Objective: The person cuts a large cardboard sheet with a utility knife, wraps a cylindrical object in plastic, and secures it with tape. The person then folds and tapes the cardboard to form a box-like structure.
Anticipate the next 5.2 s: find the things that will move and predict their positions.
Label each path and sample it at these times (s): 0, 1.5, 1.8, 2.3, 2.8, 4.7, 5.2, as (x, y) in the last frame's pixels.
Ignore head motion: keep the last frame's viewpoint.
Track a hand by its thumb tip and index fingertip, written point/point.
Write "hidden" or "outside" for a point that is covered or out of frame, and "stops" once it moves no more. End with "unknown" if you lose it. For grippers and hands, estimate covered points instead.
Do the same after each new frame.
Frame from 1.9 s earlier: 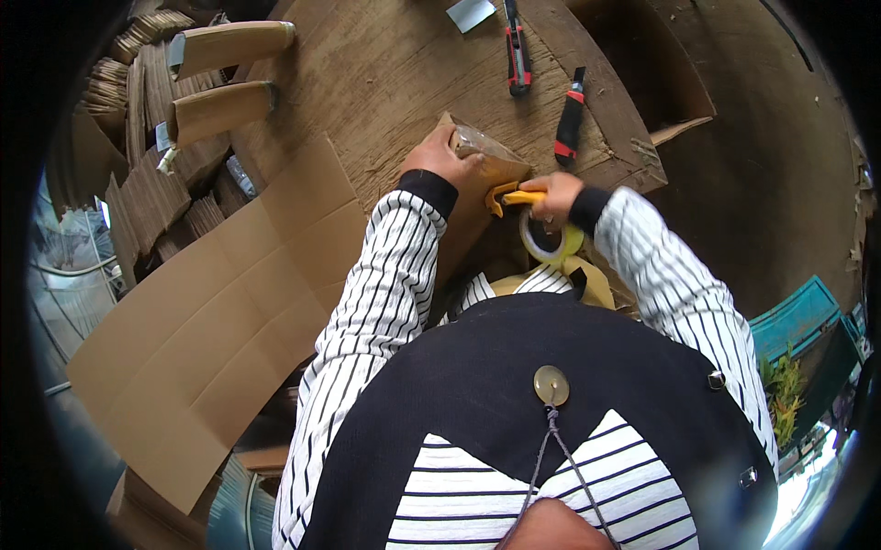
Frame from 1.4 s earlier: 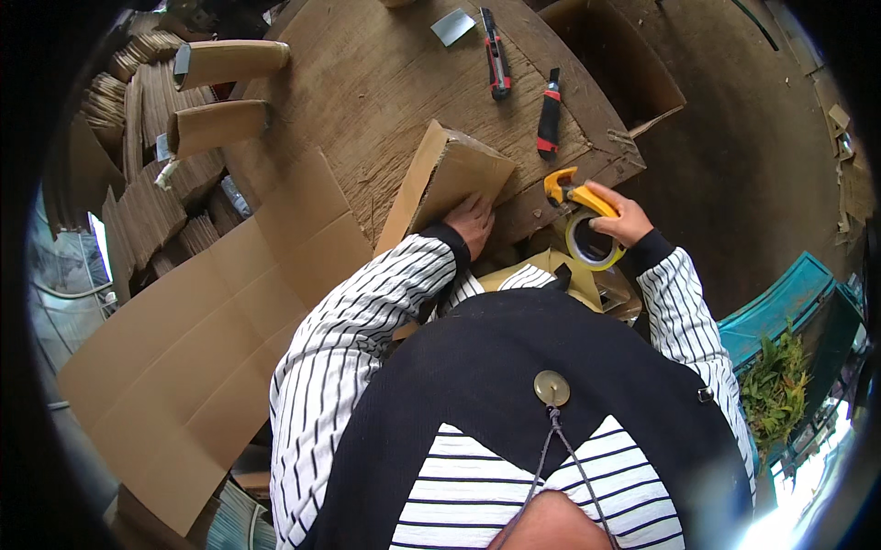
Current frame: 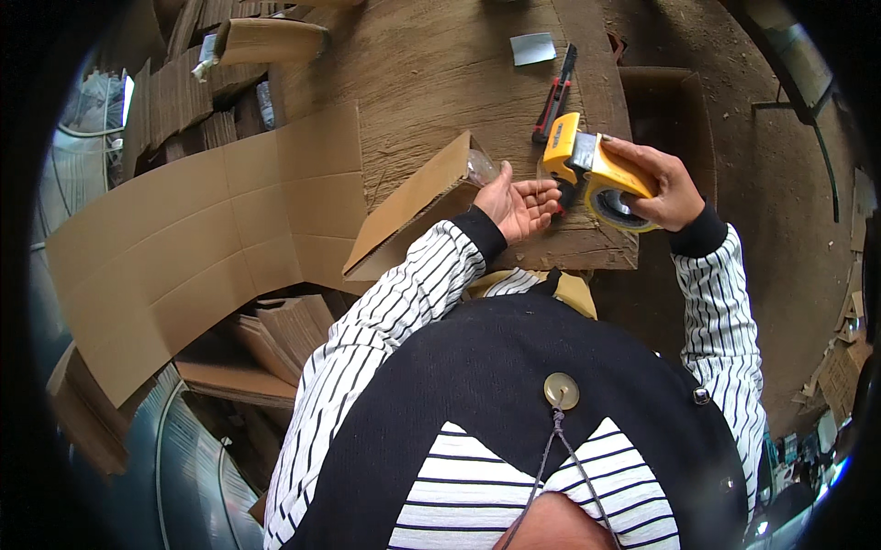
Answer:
folded cardboard box: (420, 209) (447, 213) (447, 198) (449, 194) (427, 201) (444, 218) (450, 218)
yellow tape dispenser with tape roll: (600, 176) (508, 163) (506, 163) (536, 217) (520, 258) (543, 205) (577, 227)
left hand: (506, 162)/(550, 187) (447, 210)/(431, 182) (469, 188)/(437, 173) (470, 180)/(455, 156) (488, 177)/(471, 161) (454, 177)/(456, 158) (450, 229)/(444, 193)
right hand: (627, 199)/(605, 144) (521, 165)/(494, 136) (516, 167)/(494, 136) (552, 227)/(539, 189) (528, 262)/(517, 230) (540, 219)/(576, 193) (569, 252)/(605, 221)

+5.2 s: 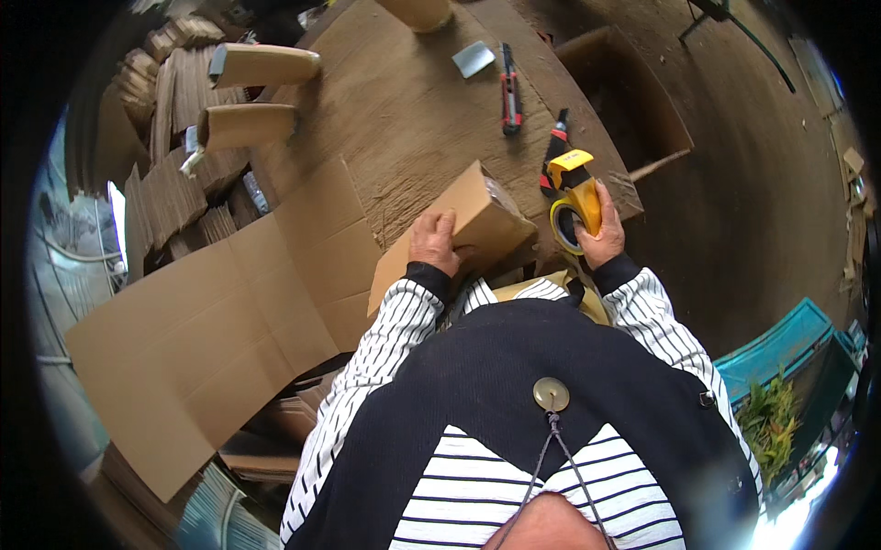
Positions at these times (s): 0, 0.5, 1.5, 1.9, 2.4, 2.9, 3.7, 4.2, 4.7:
folded cardboard box: (461, 231) (449, 232) (464, 238) (474, 234) (486, 231) (472, 229) (461, 227) (473, 232) (465, 239)
yellow tape dispenser with tape roll: (575, 199) (543, 233) (536, 200) (543, 214) (577, 277) (542, 260) (583, 264) (553, 223) (517, 174)
left hand: (464, 245)/(448, 212) (487, 204)/(491, 208) (459, 220)/(438, 193) (489, 213)/(475, 181) (493, 206)/(480, 179) (507, 200)/(490, 175) (503, 276)/(510, 268) (476, 199)/(481, 205) (435, 214)/(427, 227)
right hand: (577, 226)/(597, 183) (580, 251)/(560, 213) (557, 206)/(534, 176) (556, 219)/(540, 187) (590, 289)/(582, 251) (531, 253)/(530, 235) (591, 279)/(591, 240) (578, 246)/(562, 204) (527, 172)/(493, 153)

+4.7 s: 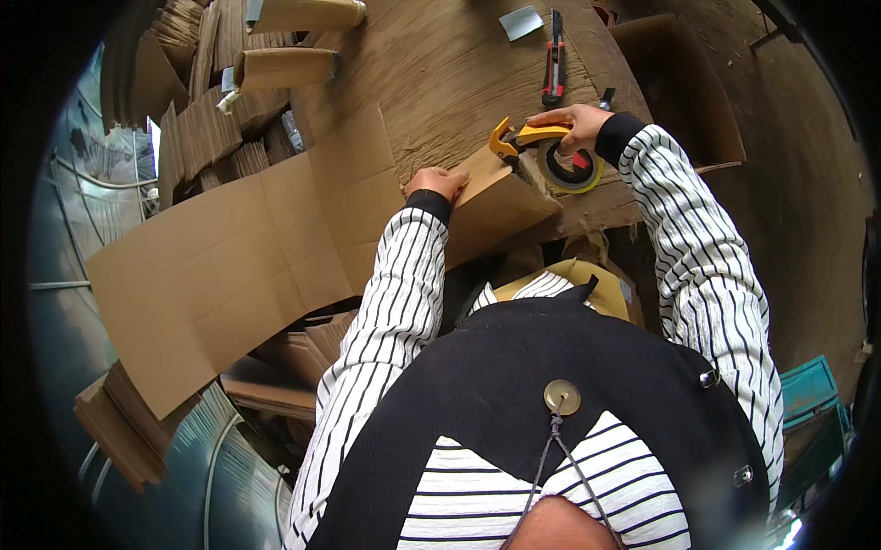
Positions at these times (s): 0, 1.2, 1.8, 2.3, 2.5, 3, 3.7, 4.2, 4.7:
folded cardboard box: (489, 209) (473, 191) (462, 186) (470, 187) (481, 190) (479, 201) (480, 200) (496, 199) (493, 198)
yellow tape dispenser with tape roll: (551, 151) (590, 268) (538, 261) (592, 226) (582, 205) (579, 204) (563, 209) (569, 163) (561, 166)
left hand: (461, 178)/(451, 189) (522, 175)/(512, 152) (528, 200)/(544, 181) (478, 237)/(488, 232) (465, 114)/(467, 118) (465, 150)/(445, 150) (512, 180)/(509, 178) (462, 133)/(467, 130) (478, 155)/(473, 146)
right hand: (562, 151)/(529, 124) (604, 281)/(598, 237) (543, 263)/(543, 237) (590, 238)/(621, 213) (576, 213)/(610, 195) (573, 217)/(607, 185) (587, 238)/(587, 197) (592, 183)/(575, 138) (577, 173)/(552, 135)

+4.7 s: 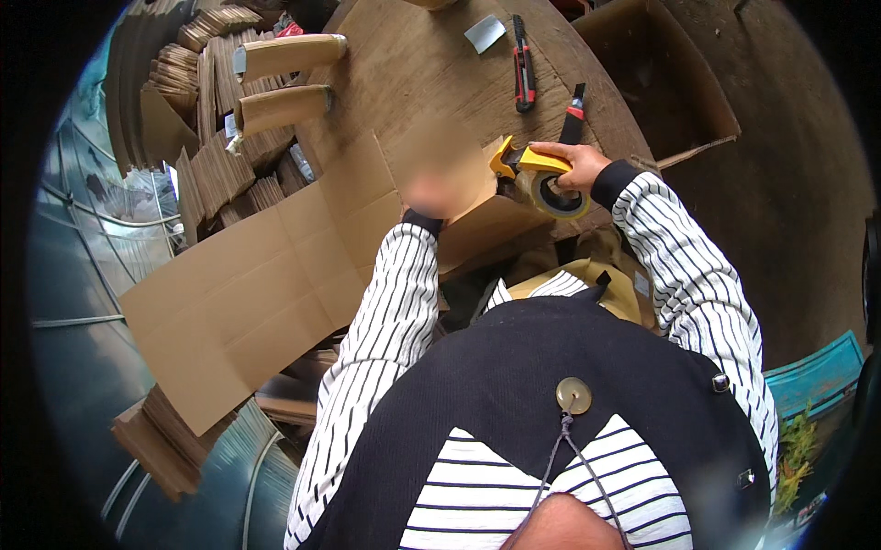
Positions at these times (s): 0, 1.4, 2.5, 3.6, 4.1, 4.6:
folded cardboard box: (479, 217) (450, 216) (479, 218) (461, 213) (452, 200) (464, 199)
yellow tape dispenser with tape roll: (544, 176) (533, 268) (549, 181) (574, 250) (516, 254) (609, 304)
left hand: (460, 178)/(455, 169) (518, 212)/(524, 196) (443, 168)/(442, 177) (508, 193)/(500, 171) (521, 180)/(511, 161) (497, 268)/(508, 263)
right hand: (560, 181)/(532, 146) (538, 274)/(540, 250) (570, 186)/(540, 146) (592, 259)/(580, 218) (527, 255)/(533, 242) (609, 314)/(633, 286)

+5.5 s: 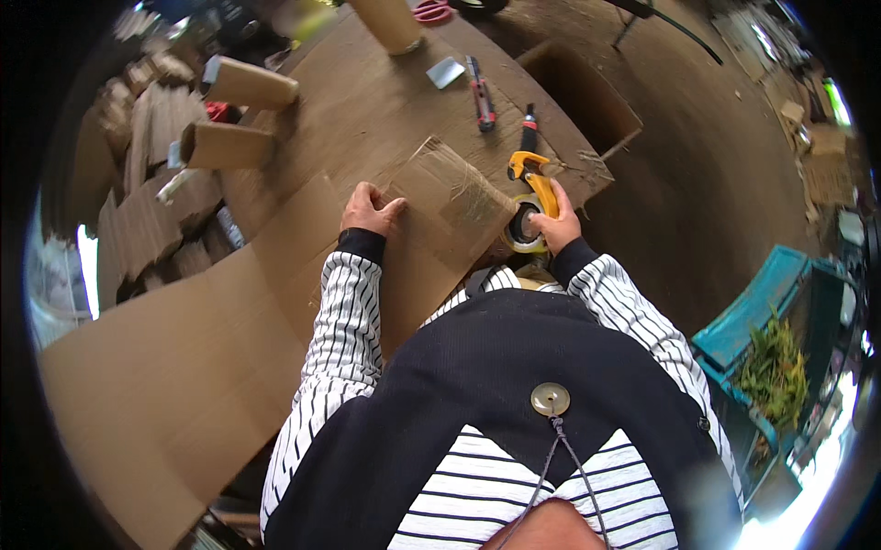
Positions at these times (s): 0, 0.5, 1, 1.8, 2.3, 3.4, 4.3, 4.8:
folded cardboard box: (438, 231) (451, 246) (446, 237) (463, 230) (468, 257) (455, 261) (386, 228) (365, 221)
yellow tape dispenser with tape roll: (531, 203) (539, 215) (516, 257) (507, 247) (531, 252) (493, 235) (421, 221) (410, 216)
left hand: (403, 202)/(380, 198) (438, 231)/(418, 220) (424, 223)/(436, 225) (417, 174)/(423, 176) (425, 195)/(430, 196) (441, 218)/(429, 213) (354, 183)/(348, 198) (312, 162)/(311, 188)
right hand: (531, 215)/(551, 180) (554, 238)/(556, 192) (549, 279)/(527, 237) (545, 269)/(521, 226) (562, 266)/(541, 230) (524, 243)/(495, 222) (457, 227)/(426, 211) (450, 230)/(417, 205)

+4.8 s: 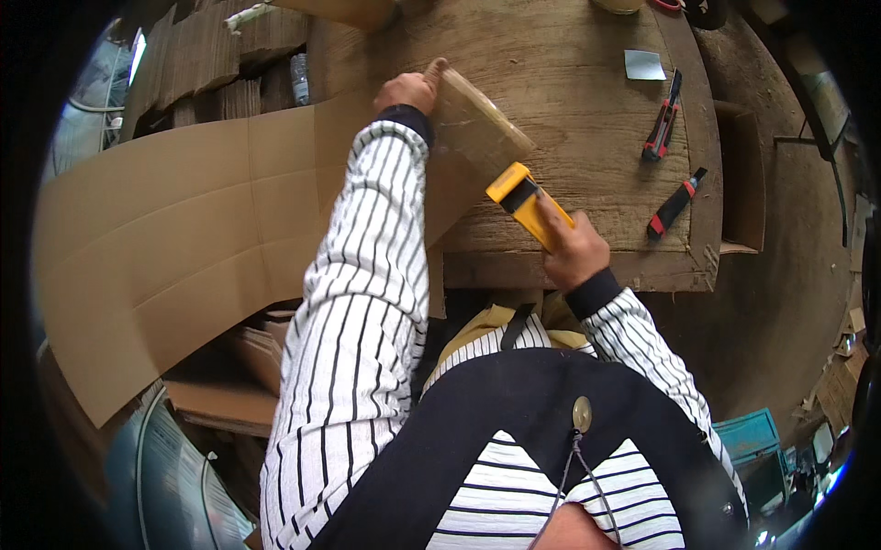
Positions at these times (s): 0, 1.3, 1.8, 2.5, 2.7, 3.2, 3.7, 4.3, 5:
folded cardboard box: (461, 151) (455, 204) (515, 248) (509, 179) (537, 151) (509, 130) (554, 139) (540, 205) (571, 218)
yellow tape dispenser with tape roll: (529, 206) (631, 201) (625, 245) (648, 177) (694, 239) (686, 247) (701, 243) (686, 248) (683, 266)
left hand: (442, 60)/(422, 84) (550, 212)/(526, 171) (492, 308)/(474, 271) (498, 199)/(491, 209) (552, 181)/(545, 191) (382, 130)/(379, 135) (443, 125)/(446, 134) (454, 286)/(447, 291) (564, 180)/(557, 155)
right hand: (555, 242)/(543, 199) (638, 218)/(649, 189) (632, 261)/(628, 236) (650, 194)/(651, 166) (690, 246)/(698, 231) (685, 246)/(710, 227) (625, 177)/(639, 161) (672, 228)/(700, 204) (687, 280)/(697, 248)

